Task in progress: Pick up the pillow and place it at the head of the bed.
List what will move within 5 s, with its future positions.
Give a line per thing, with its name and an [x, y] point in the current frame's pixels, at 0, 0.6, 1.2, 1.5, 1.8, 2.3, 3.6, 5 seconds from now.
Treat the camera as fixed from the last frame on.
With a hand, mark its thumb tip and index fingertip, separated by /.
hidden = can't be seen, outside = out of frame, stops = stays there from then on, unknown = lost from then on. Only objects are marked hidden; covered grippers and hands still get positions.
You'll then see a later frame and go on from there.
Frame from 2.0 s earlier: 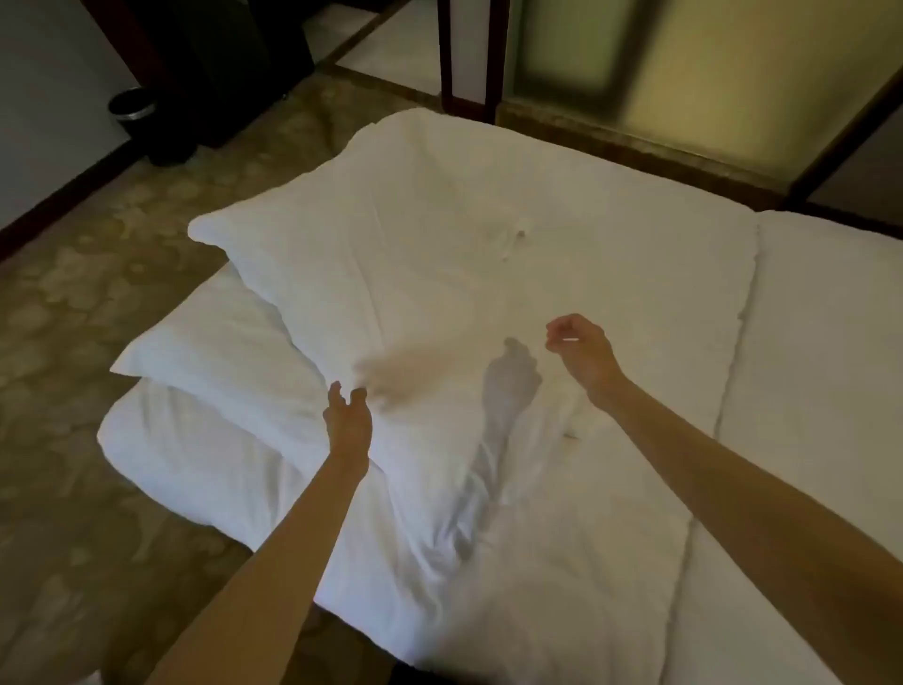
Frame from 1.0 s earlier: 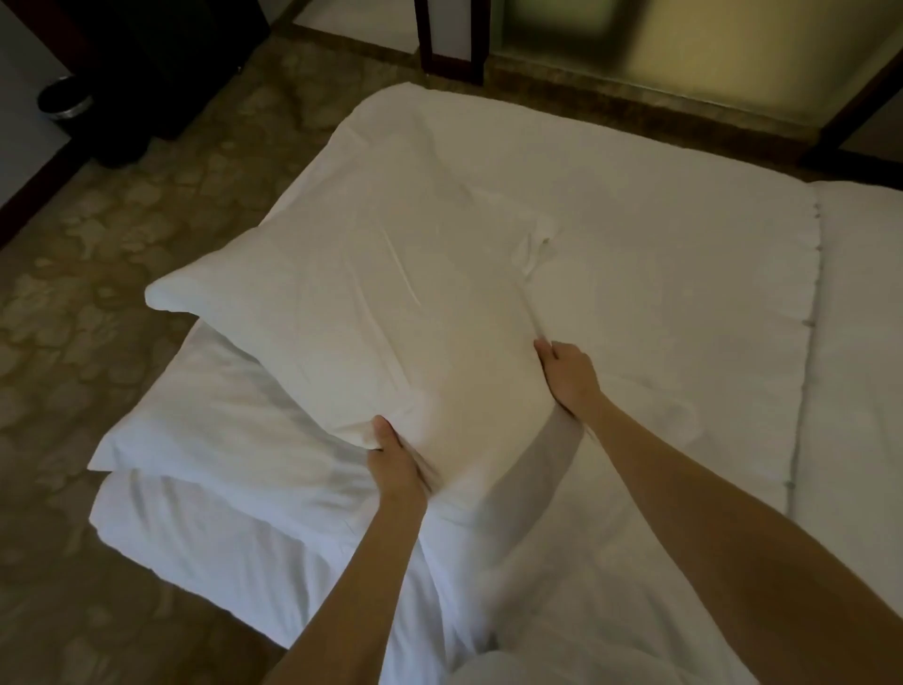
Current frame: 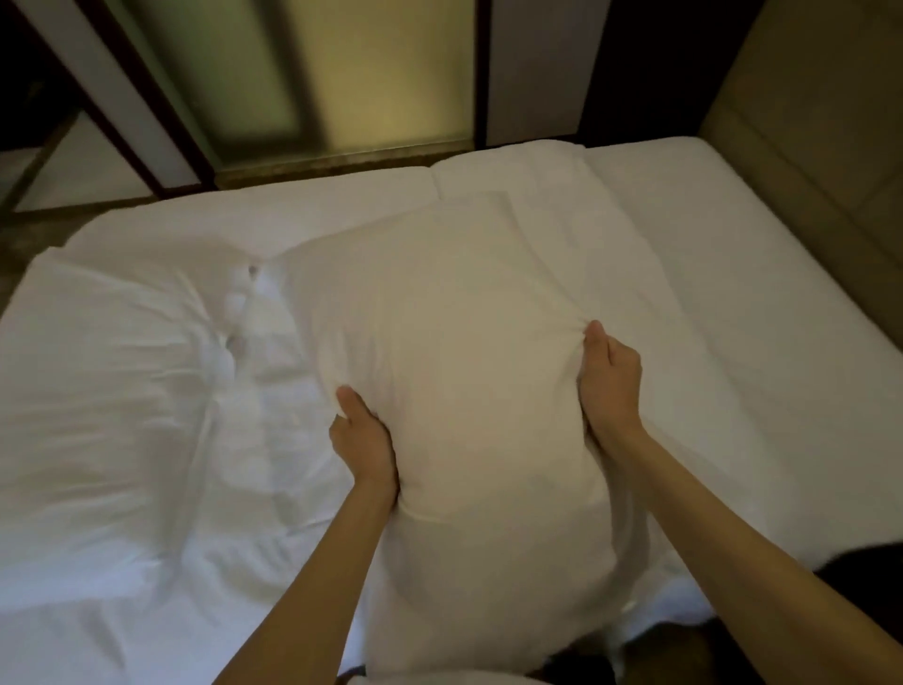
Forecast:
white pillow: [480, 410] [722, 365] [662, 303] [630, 335] [626, 337] [609, 340] [728, 167] [747, 159]
left hand: [343, 387]/[375, 399] [622, 301]/[658, 330] [586, 249]/[579, 268] [582, 303]/[559, 307] [617, 277]/[584, 274] [568, 285]/[564, 300] [709, 101]/[709, 104] [747, 127]/[757, 134]
right hand: [596, 325]/[594, 365] outside [818, 215]/[810, 250] [748, 278]/[763, 289] [720, 276]/[729, 277] [690, 273]/[695, 275] [841, 75]/[871, 51] outside

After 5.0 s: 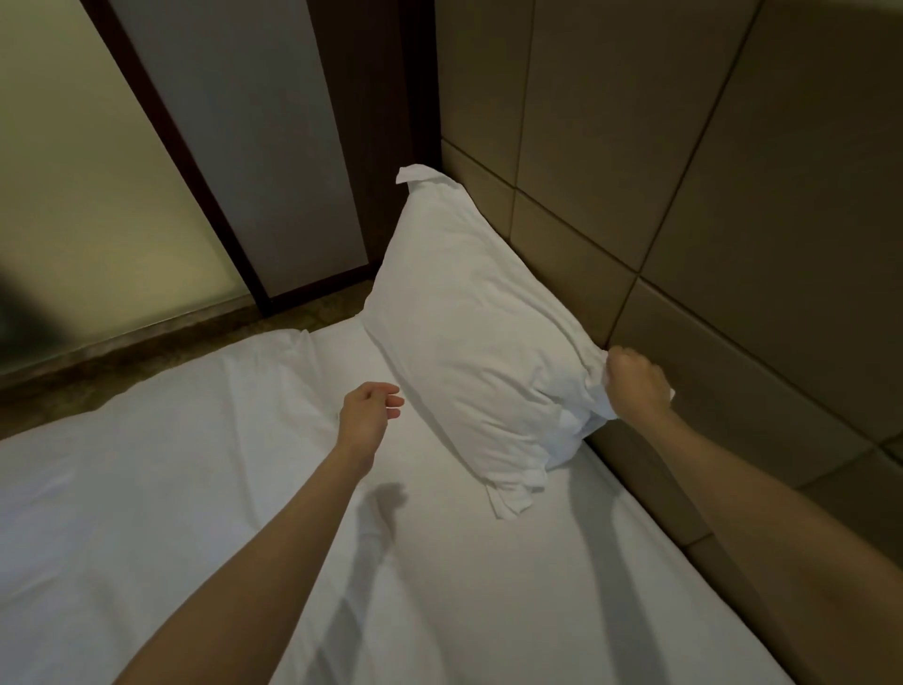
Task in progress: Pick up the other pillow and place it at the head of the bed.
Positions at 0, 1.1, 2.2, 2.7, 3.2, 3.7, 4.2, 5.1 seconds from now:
white pillow: [473, 332] [478, 362] stops
left hand: [375, 390]/[397, 390] outside unknown
right hand: [619, 373]/[617, 372] outside unknown

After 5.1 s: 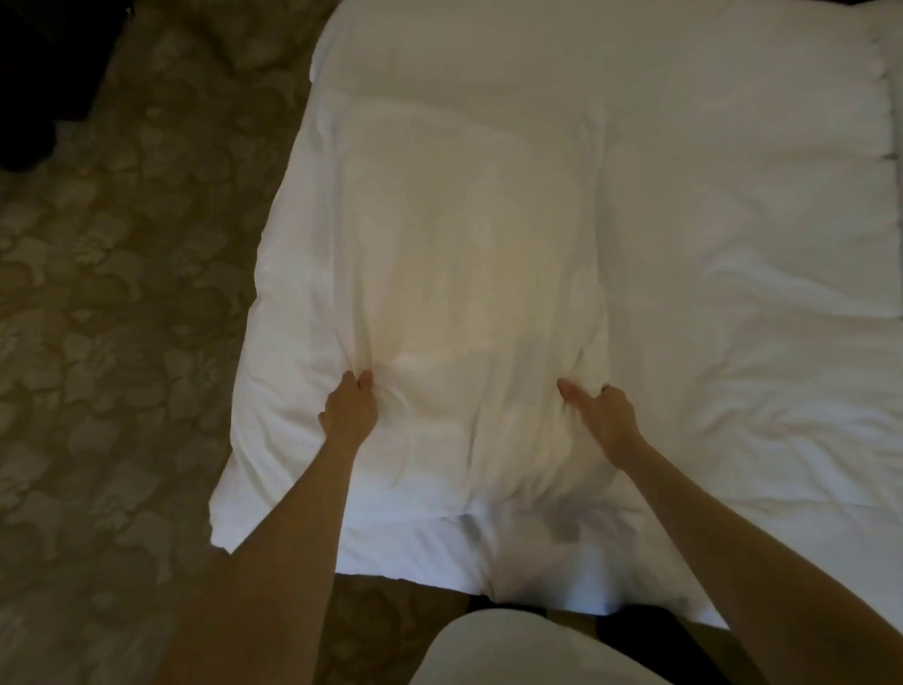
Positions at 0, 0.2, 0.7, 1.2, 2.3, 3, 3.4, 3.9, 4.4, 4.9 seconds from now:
white pillow: [466, 304] [494, 335] [541, 419] [532, 390] [742, 540] outside outside outside outside outside
left hand: [362, 371]/[357, 386] [403, 421]/[403, 436] [454, 521]/[453, 532] [442, 379]/[405, 376] [654, 496]/[607, 466] outside outside outside outside outside
right hand: [559, 379]/[585, 396] [611, 404]/[637, 418] [687, 496]/[708, 486] [636, 360]/[670, 361] outside outside outside outside unknown

